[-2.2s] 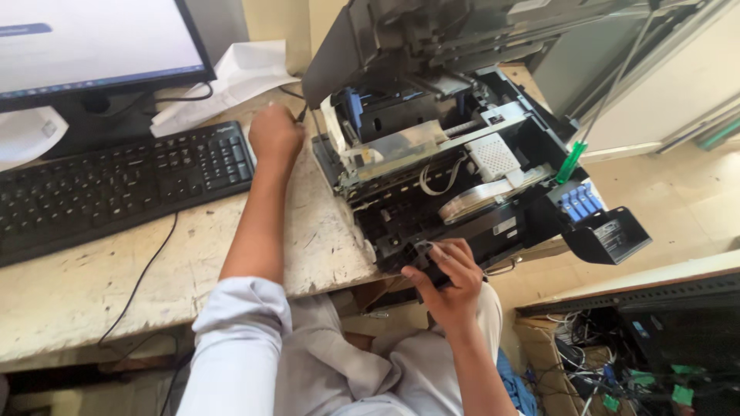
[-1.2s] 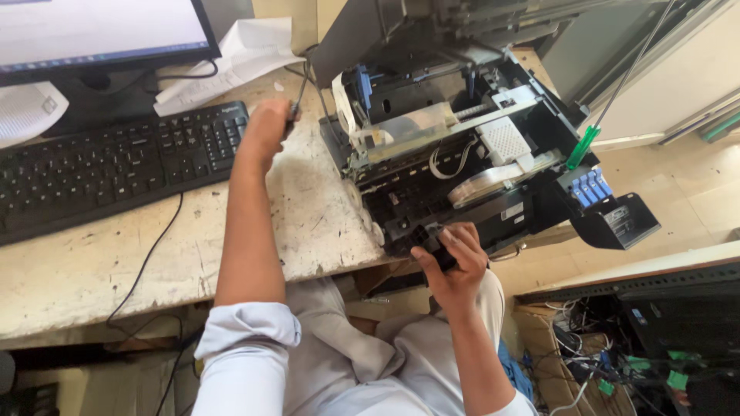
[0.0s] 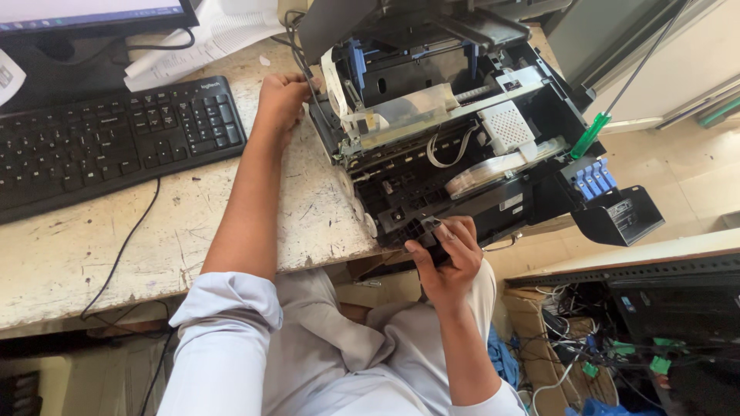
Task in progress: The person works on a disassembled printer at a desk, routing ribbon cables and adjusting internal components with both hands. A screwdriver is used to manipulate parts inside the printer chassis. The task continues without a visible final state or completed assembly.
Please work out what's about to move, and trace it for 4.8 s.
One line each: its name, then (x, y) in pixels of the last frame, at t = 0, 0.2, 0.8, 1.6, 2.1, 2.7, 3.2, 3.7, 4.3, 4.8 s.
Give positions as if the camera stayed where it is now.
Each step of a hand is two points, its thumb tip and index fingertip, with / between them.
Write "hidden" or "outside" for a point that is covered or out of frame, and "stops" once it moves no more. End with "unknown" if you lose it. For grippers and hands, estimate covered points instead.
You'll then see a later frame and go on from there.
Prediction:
printer scanner lid: (445, 12) (445, 12) (445, 12) (445, 12) (445, 12) (445, 12) (445, 12) (445, 12) (445, 12) outside
long green-handled screwdriver: (630, 81) (630, 81) (630, 81) (630, 81) (630, 81) (630, 81) (630, 81) (630, 81) (630, 81) (614, 61)
black printer cable with plug: (309, 81) (309, 78) (304, 74) (304, 79) (297, 73) (297, 74) (303, 73) (304, 47) hidden hidden
left hand: (318, 81)/(319, 86) (319, 84)/(319, 89) (311, 72)/(316, 88) (309, 77)/(305, 92) (305, 69)/(309, 91) (303, 69)/(307, 90) (299, 74)/(308, 85) (286, 50)/(281, 36) (317, 21)/outside outside
right hand: (406, 240)/(425, 225) (405, 240)/(425, 224) (404, 241)/(427, 229) (401, 246)/(427, 236) (397, 250)/(424, 236) (396, 255)/(425, 238) (385, 245)/(412, 223) (386, 251)/(424, 213) (590, 156)/(591, 153) (616, 35)/(615, 27)

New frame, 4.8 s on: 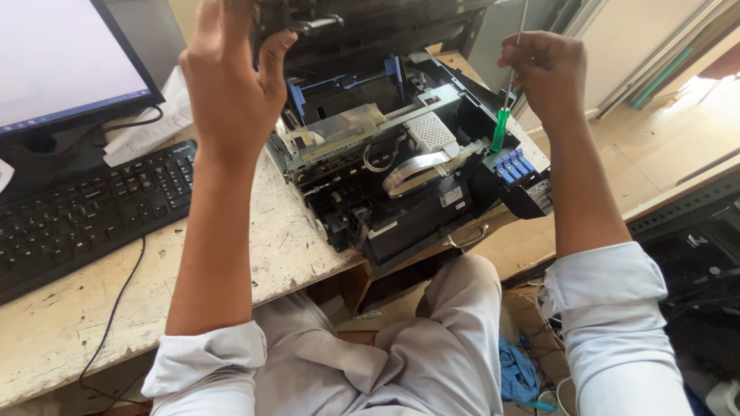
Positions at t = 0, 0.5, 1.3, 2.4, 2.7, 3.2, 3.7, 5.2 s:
printer scanner lid: (370, 23) (370, 31) (359, 44) (407, 58) (417, 66) (414, 73) stops
long green-handled screwdriver: (513, 69) (512, 75) (569, 93) (489, 145) (489, 144) (489, 149) (478, 152) (461, 157)
left hand: (290, 29)/outside (292, 14)/outside (292, 59)/(262, 15) (289, 103)/(271, 62) (286, 119)/(282, 94) (282, 125)/(283, 105) (279, 125)/(279, 96) (304, 141)/(276, 92)
right hand: (508, 49)/(507, 43) (511, 50)/(505, 53) (588, 70)/(575, 73) (478, 148)/(482, 150) (481, 147)/(484, 151) (483, 145)/(487, 155) (472, 156)/(473, 160) (442, 178)/(451, 167)

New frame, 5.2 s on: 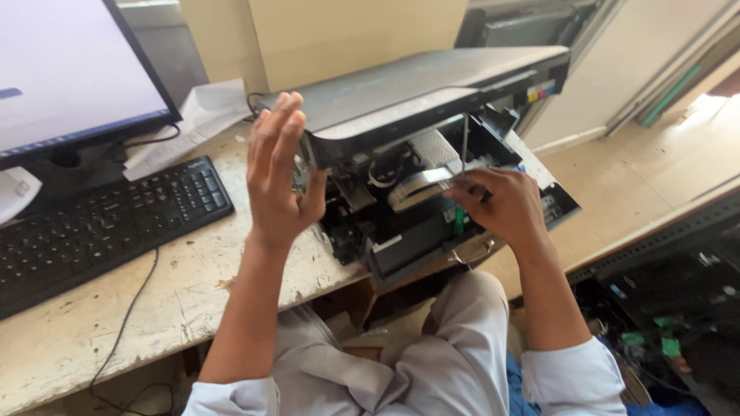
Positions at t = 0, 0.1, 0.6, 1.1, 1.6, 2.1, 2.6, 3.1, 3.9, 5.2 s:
left hand: (322, 158)/(299, 115) (323, 161)/(300, 115) (358, 160)/(348, 135) (355, 167)/(347, 133) (265, 159)/(249, 125) (272, 157)/(260, 129) (282, 155)/(271, 137) (266, 146)/(277, 147) (261, 151)/(275, 164) (266, 147)/(272, 158)
right hand: (447, 191)/(455, 181) (446, 193)/(457, 182) (450, 191)/(465, 175) (458, 188)/(471, 169) (430, 260)/(449, 228) (529, 147)/(535, 149) (488, 163)/(491, 156) (506, 145)/(503, 144) (501, 152)/(509, 152) (500, 156)/(508, 155)

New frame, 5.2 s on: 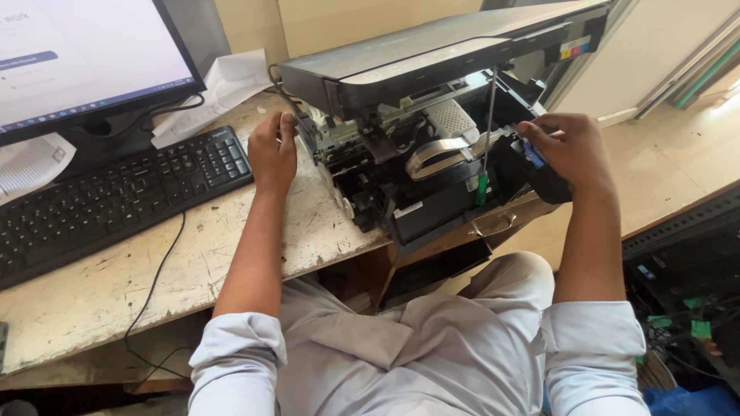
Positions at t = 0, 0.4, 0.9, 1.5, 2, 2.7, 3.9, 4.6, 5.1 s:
left hand: (288, 110)/(293, 123) (291, 117)/(288, 121) (297, 122)/(292, 120) (298, 122)/(294, 120) (298, 122)/(294, 120) (298, 122)/(294, 121) (297, 123)/(293, 119) (259, 111)/(287, 130) (256, 104)/(281, 128)

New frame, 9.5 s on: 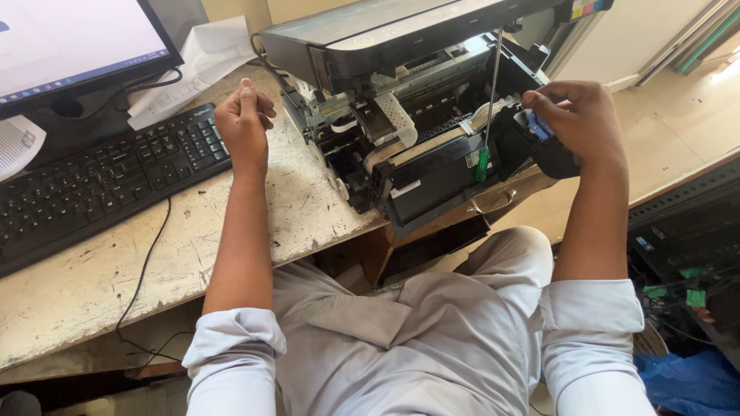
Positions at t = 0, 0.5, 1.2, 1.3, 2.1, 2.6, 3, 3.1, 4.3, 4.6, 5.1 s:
left hand: (245, 80)/(269, 107) (244, 80)/(268, 108) (244, 82)/(268, 108) (245, 82)/(269, 108) (249, 81)/(272, 107) (308, 131)/(312, 126) (314, 133)/(318, 128) (314, 134)/(318, 129) (277, 97)/(279, 102) (274, 103)/(266, 100) (274, 119)/(269, 104)

